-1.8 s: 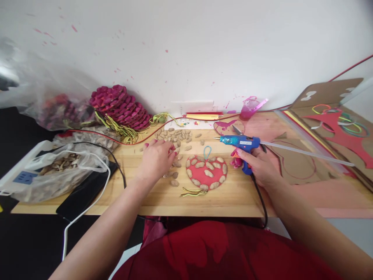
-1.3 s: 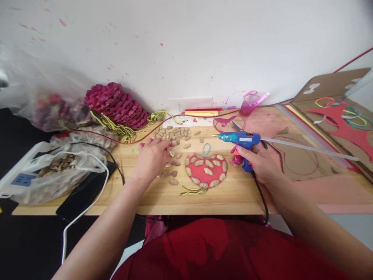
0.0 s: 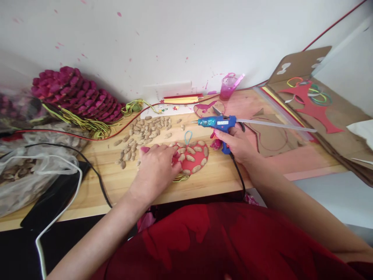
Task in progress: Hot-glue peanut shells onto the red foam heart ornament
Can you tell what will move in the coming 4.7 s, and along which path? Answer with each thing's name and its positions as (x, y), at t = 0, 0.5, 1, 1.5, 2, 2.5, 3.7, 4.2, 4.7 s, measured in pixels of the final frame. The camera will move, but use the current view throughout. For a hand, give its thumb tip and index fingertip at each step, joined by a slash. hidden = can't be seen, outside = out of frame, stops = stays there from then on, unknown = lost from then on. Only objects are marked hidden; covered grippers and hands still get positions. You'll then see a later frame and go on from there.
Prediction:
left hand: (176, 159)/(175, 160) (178, 159)/(176, 158) (177, 159)/(175, 158) (175, 159)/(175, 159) (184, 159)/(184, 159) (183, 158)/(186, 159) (129, 151)/(129, 160) (122, 154)/(125, 158) (147, 160)/(150, 158)

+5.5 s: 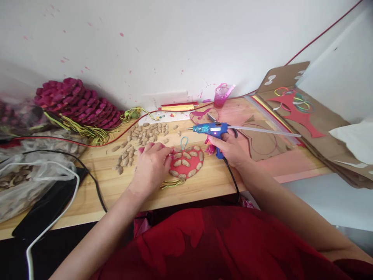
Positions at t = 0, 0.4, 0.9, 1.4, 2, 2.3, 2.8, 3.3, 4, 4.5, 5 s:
blue hot glue gun: (213, 131) (213, 131) (213, 131) (213, 131) (214, 130) (214, 130) (232, 132) (219, 159) (221, 163) stops
tan peanut shell half: (178, 156) (178, 156) (178, 156) (178, 156) (179, 153) (180, 152) (181, 149) (165, 156) (169, 159) (171, 161) (172, 162)
left hand: (168, 155)/(171, 156) (164, 154)/(165, 155) (165, 154)/(167, 155) (174, 155)/(175, 156) (186, 154)/(185, 157) (187, 156)/(188, 155) (182, 152)/(180, 150) (163, 161)/(165, 162) (166, 164)/(167, 166) (170, 166)/(169, 168) (171, 166)/(170, 168)
right hand: (205, 137)/(208, 142) (204, 137)/(208, 143) (205, 139)/(208, 143) (204, 138)/(207, 142) (206, 138)/(209, 142) (206, 138)/(207, 140) (222, 141)/(217, 147) (209, 174)/(222, 201) (209, 177)/(207, 188) stops

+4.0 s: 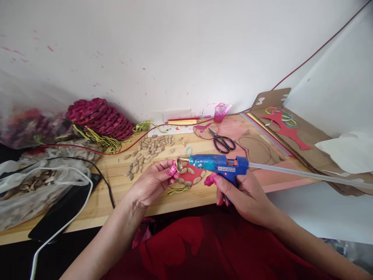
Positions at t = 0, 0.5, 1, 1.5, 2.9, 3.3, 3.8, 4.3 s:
blue hot glue gun: (223, 166) (222, 168) (222, 168) (222, 168) (223, 172) stops
right hand: (214, 177)/(212, 188) (213, 177)/(211, 188) (213, 178)/(212, 189) (214, 178)/(213, 190) (215, 181)/(215, 192) (214, 183)/(219, 197) (214, 184)/(218, 196) (216, 183)/(221, 198)

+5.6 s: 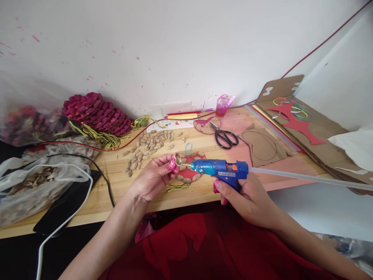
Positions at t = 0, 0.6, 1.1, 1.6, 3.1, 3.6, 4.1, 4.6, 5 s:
blue hot glue gun: (223, 170) (227, 145) (222, 147) stops
tan peanut shell half: (178, 159) (186, 158) hidden hidden (184, 158) hidden hidden hidden hidden
left hand: (178, 163)/(176, 165) (186, 158)/(188, 160) (188, 159)/(189, 162) (190, 160)/(191, 163) (182, 154)/(185, 157) (187, 157)/(189, 160) (186, 156)/(187, 163) (187, 157)/(188, 162) (186, 171)/(193, 163)
right hand: (216, 180)/(219, 192) (220, 146)/(215, 152) (216, 149)/(212, 156) (215, 150)/(210, 154) stops

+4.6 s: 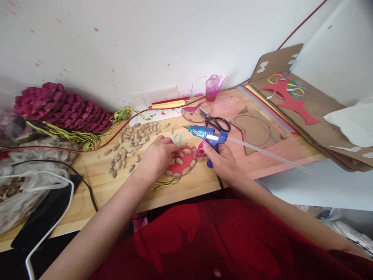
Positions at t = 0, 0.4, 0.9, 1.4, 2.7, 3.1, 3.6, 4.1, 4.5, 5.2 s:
blue hot glue gun: (210, 137) (209, 136) (210, 137) (209, 136) (210, 137) (210, 137) (209, 136) (211, 136) (209, 144) (203, 161)
tan peanut shell half: hidden hidden hidden hidden (170, 154) (170, 154) (170, 154) (170, 154) (156, 155) (154, 164)
left hand: (175, 150)/(177, 155) (175, 165)/(182, 156) (175, 166)/(183, 156) (172, 165)/(183, 158) (159, 154)/(164, 153) (167, 154)/(167, 155) (168, 155)/(166, 157) (167, 154)/(166, 156) (154, 156)/(155, 160) (152, 162)/(156, 169)
right hand: (201, 142)/(199, 147) (200, 142)/(199, 148) (201, 142)/(199, 149) (200, 142)/(198, 149) (201, 143)/(197, 145) (201, 143)/(199, 147) (201, 143)/(198, 147) (202, 143)/(199, 148) (202, 150)/(199, 163) (195, 173)/(204, 192)

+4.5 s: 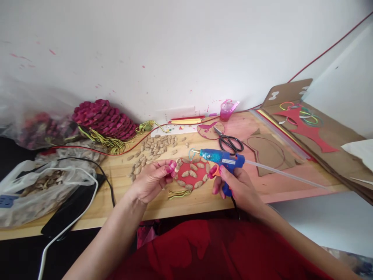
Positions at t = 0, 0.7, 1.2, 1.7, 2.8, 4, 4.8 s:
blue hot glue gun: (225, 161) (220, 176) (222, 175) (223, 174) (222, 174) (220, 171) (221, 171)
tan peanut shell half: (178, 166) (176, 173) (177, 173) (178, 171) (177, 171) (178, 170) (180, 169)
left hand: (177, 166)/(175, 170) (175, 171)/(175, 178) (176, 172)/(175, 179) (176, 173)/(176, 178) (174, 172)/(173, 178) (175, 170)/(176, 177) (177, 170)/(177, 176)
right hand: (219, 165)/(214, 178) (213, 185)/(220, 205) (214, 185)/(222, 206) (214, 183)/(220, 204) (213, 184)/(220, 203) (212, 180)/(221, 201) (213, 179)/(222, 199)

